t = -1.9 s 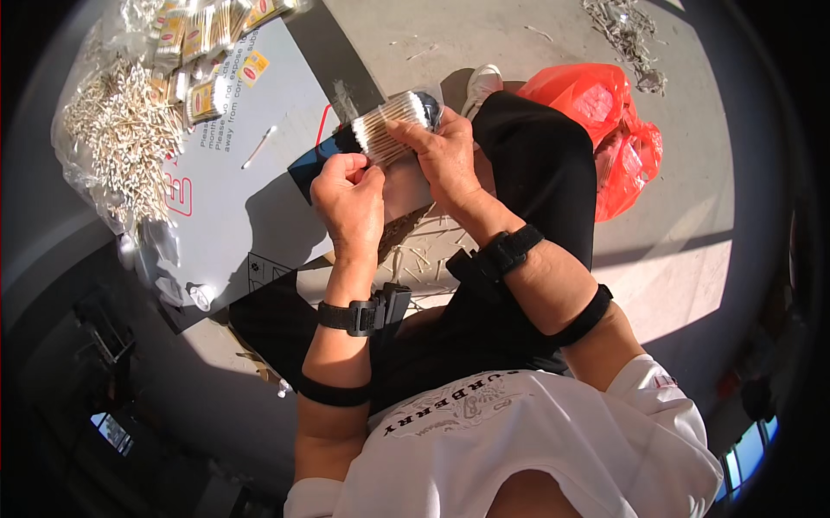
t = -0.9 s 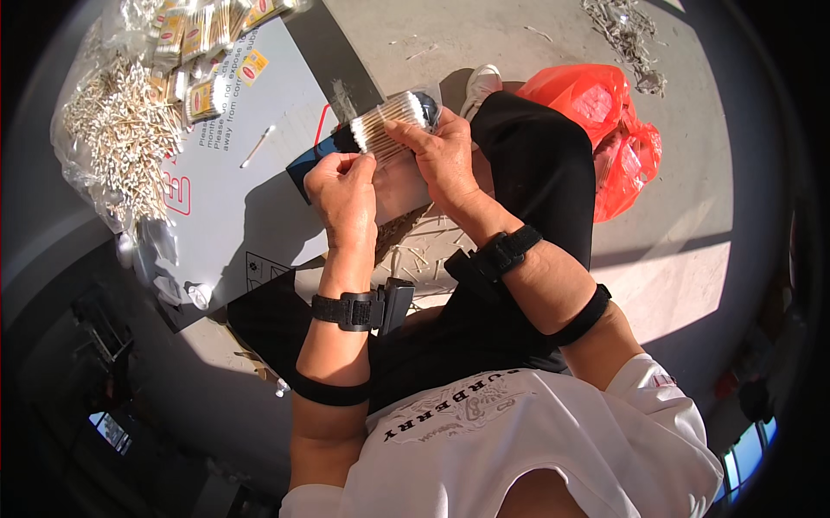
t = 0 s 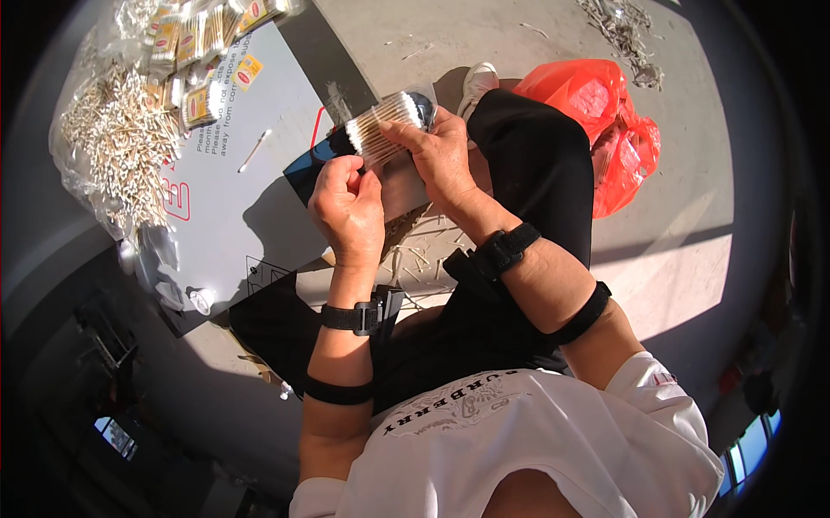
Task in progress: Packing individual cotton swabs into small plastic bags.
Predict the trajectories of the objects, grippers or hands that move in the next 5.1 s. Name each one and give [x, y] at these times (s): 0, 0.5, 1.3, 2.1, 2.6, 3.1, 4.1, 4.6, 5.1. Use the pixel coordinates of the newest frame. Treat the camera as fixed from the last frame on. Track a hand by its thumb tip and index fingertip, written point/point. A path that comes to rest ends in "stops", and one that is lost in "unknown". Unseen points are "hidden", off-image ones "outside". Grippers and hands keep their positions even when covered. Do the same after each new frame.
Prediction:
left hand: [369, 174]/[360, 166] [364, 173]/[359, 163] [370, 172]/[361, 161] [369, 170]/[362, 164] [374, 169]/[358, 162] [371, 167]/[355, 167] [418, 173]/[367, 119] unknown
right hand: [383, 125]/[389, 117] [382, 125]/[387, 117] [419, 132]/[420, 132] [416, 126]/[423, 134] [415, 126]/[424, 136] [415, 126]/[424, 136] [414, 117]/[425, 135] [382, 115]/[388, 114] [407, 89]/[391, 110]

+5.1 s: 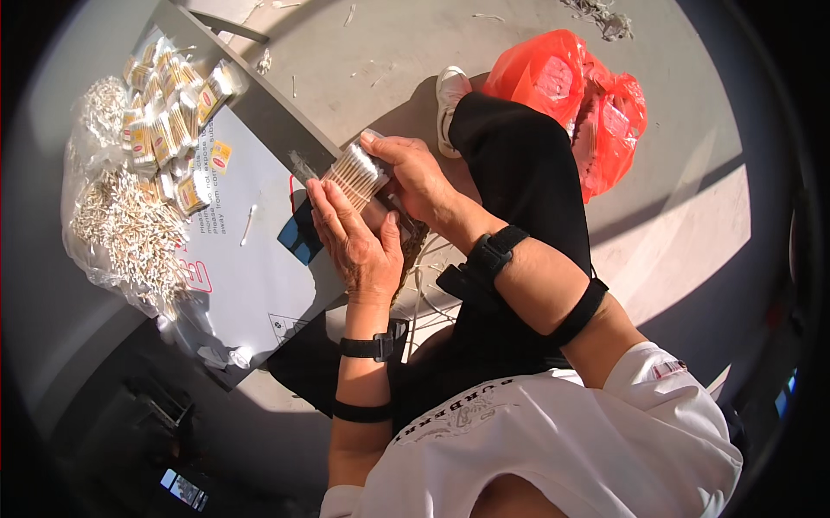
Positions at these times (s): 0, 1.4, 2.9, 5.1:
left hand: [395, 210]/[328, 179] [306, 216]/[284, 188] [380, 208]/[297, 187] [379, 206]/[310, 177]
right hand: [363, 134]/[357, 157] [372, 157]/[377, 177] [373, 193]/[377, 191] [348, 153]/[353, 165]

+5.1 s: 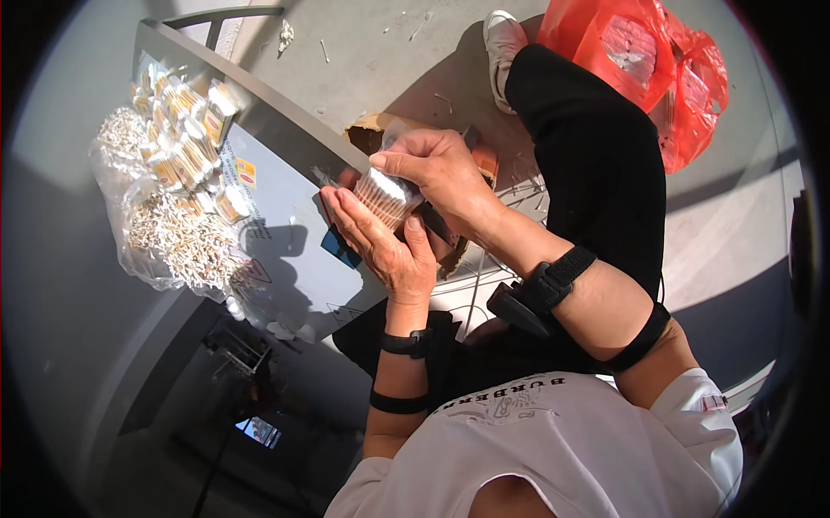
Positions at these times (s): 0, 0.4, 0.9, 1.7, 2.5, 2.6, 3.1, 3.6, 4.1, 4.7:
clear plastic bag of cotton swabs: [386, 193] [389, 188] [391, 189] [389, 186] [394, 175] [398, 172] [405, 162] [408, 158] [410, 162] [451, 108]
right hand: [373, 160]/[383, 172] [396, 163]/[396, 178] [404, 178]/[414, 182] [382, 180]/[389, 176] [391, 152]/[411, 145] [387, 147]/[408, 146] [388, 139]/[404, 132] [398, 118]/[421, 104] [348, 137]/[338, 91] [364, 84]/[367, 43]

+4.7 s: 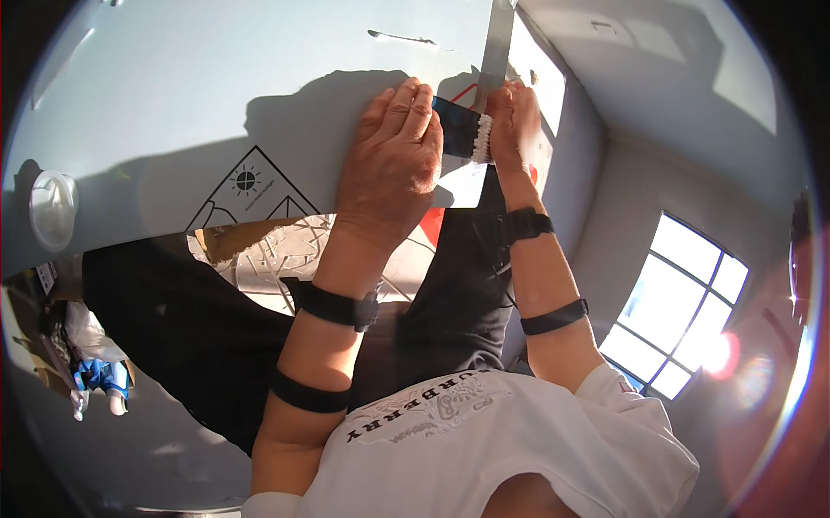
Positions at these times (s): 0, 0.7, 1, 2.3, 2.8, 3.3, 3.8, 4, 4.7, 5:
clear plastic bag of cotton swabs: [485, 139] [487, 140] [497, 139] [489, 140] [490, 142] [484, 143] [452, 133] [451, 130] [461, 132] [465, 127]
left hand: [419, 138]/[433, 109] [430, 140]/[432, 114] [430, 134]/[431, 111] [431, 134]/[433, 111] [434, 143]/[434, 118] [423, 138]/[433, 109] [505, 121]/[467, 66] [506, 119]/[468, 66] [488, 115]/[450, 66] [488, 150]/[477, 86]
right hand: [499, 90]/[501, 79] [501, 95]/[505, 83] [502, 107]/[512, 83] [499, 102]/[506, 85] [501, 100]/[508, 87] [497, 104]/[508, 88] [519, 129]/[480, 116] [502, 122]/[472, 112] [497, 119]/[465, 112] [490, 122]/[474, 116]

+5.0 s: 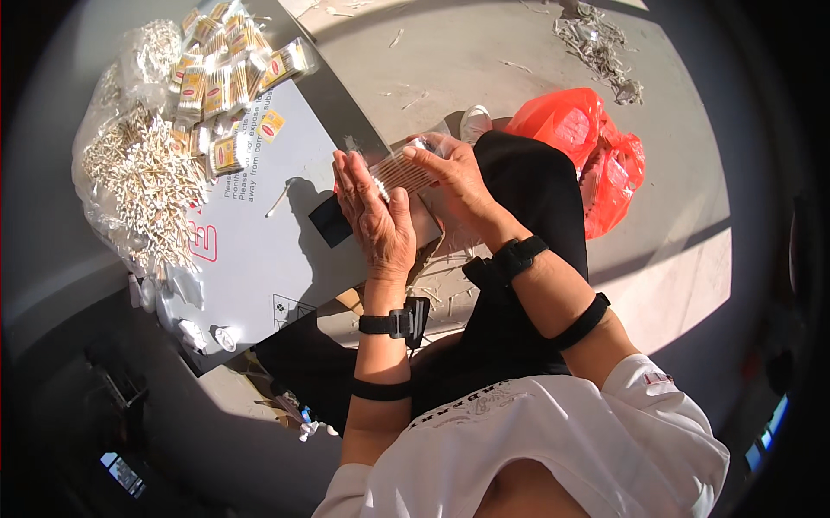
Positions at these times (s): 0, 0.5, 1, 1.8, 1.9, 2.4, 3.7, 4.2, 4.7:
yellow paper label: [270, 124] [270, 124] [285, 137] [417, 211] [412, 211] [379, 186] [390, 175] [394, 175] [400, 171]
left hand: [404, 188]/[354, 153] [274, 163]/[263, 149] [289, 150]/[280, 150] [398, 217]/[403, 220] [395, 217]/[397, 224] [372, 182]/[375, 198] [383, 185]/[381, 202] [388, 180]/[385, 194] [389, 173]/[390, 190]
right hand: [410, 149]/[409, 149] [409, 153]/[416, 156] [406, 157]/[419, 152] [411, 226]/[421, 227] [410, 226]/[421, 227] [395, 144]/[416, 146] [404, 137]/[415, 157] stops

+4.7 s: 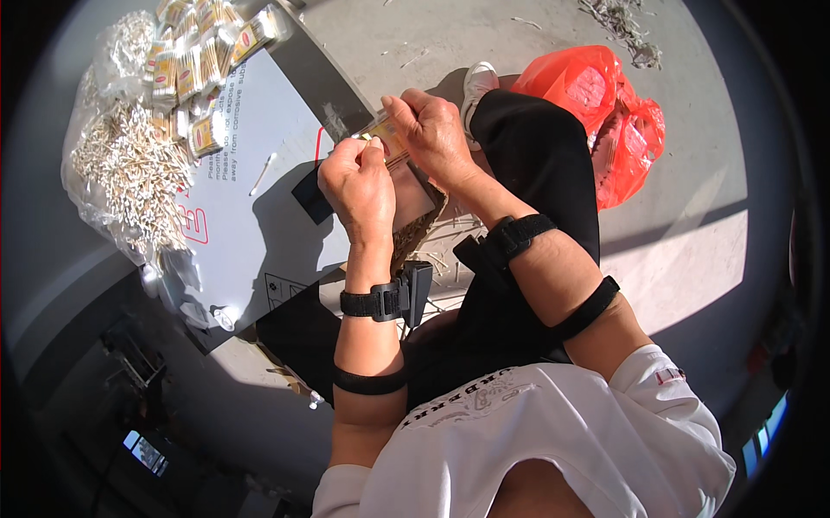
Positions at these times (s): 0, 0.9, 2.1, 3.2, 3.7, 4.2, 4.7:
clear plastic bag of cotton swabs: [389, 137] [392, 141] [389, 142] [415, 125] [407, 129] [405, 133] [388, 136]
yellow paper label: [381, 139] [388, 143] [384, 145] [399, 135] [397, 138] [395, 139] [382, 142]
left hand: [373, 141]/[375, 159] [412, 171]/[332, 134] [354, 177]/[323, 135] [447, 168]/[379, 116] [434, 174]/[380, 123] [426, 173]/[374, 122] [392, 154]/[341, 117]
right hand: [386, 100]/[403, 119] [432, 146]/[384, 103] [413, 162]/[373, 121] [472, 84]/[422, 105] [438, 101]/[415, 105] [412, 94]/[401, 99] [382, 103]/[406, 123]

